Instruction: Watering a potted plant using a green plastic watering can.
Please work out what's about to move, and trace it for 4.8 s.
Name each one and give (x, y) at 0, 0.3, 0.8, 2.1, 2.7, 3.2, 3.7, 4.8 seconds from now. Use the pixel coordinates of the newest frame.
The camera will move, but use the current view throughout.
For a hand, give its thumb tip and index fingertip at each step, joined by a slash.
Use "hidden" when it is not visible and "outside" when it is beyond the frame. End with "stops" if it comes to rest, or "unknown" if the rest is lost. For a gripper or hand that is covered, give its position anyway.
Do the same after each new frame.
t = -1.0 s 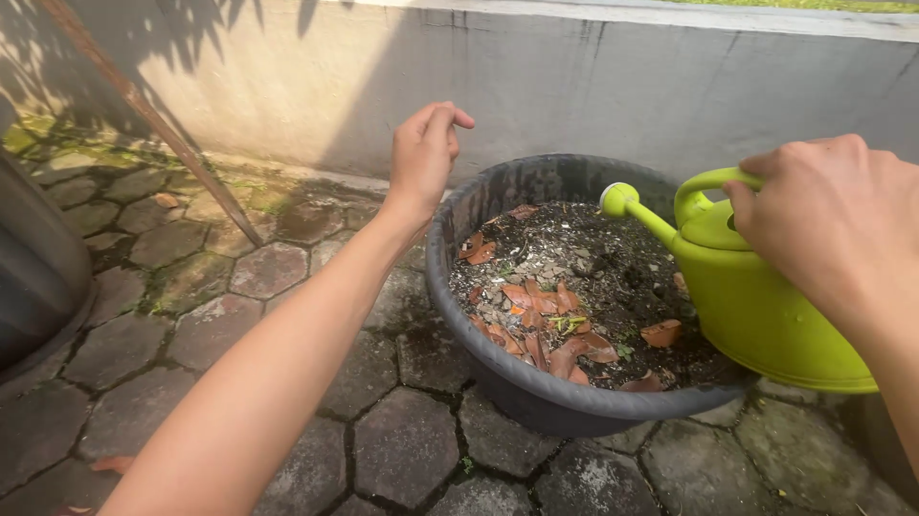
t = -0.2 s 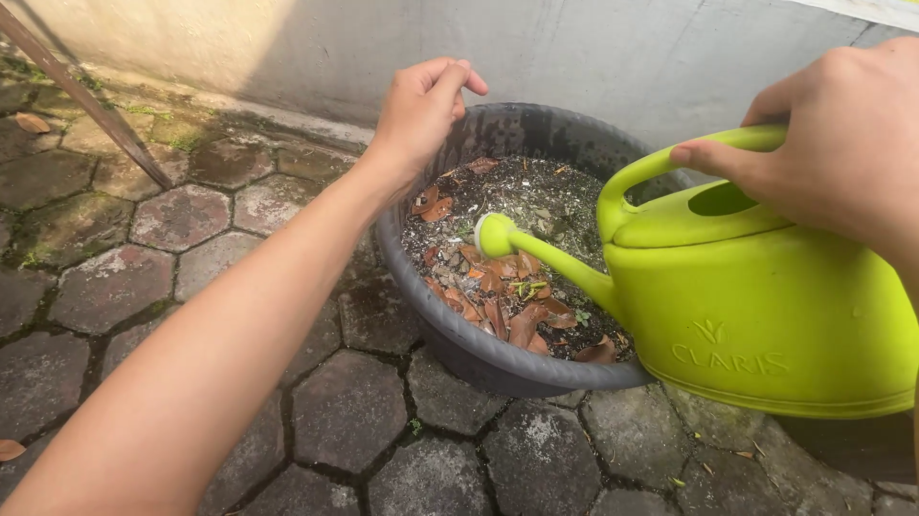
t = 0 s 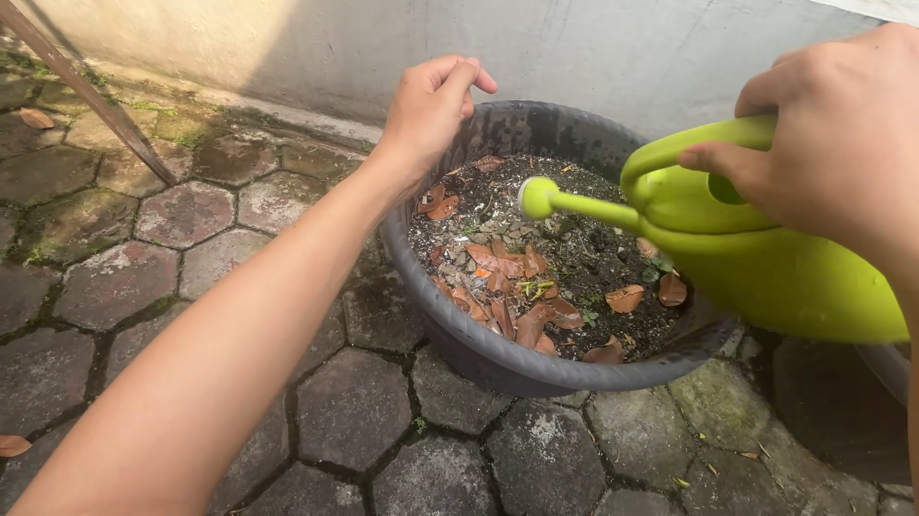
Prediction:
green plastic watering can: (761, 251) (742, 112) (745, 76) (737, 40) (734, 30) (739, 22) (744, 22) (746, 23)
left hand: (474, 69)/(489, 101) (447, 62)/(469, 89) (436, 60)/(460, 85) (438, 68)/(461, 88) (438, 63)/(462, 84) (436, 58)/(459, 78) stops
right hand: (699, 139)/(762, 115) (711, 144)/(741, 105) (715, 126)/(737, 84) (711, 95)/(713, 76) (716, 82)/(712, 66) (720, 77)/(722, 68) (712, 87)/(721, 62) (721, 71)/(724, 70)

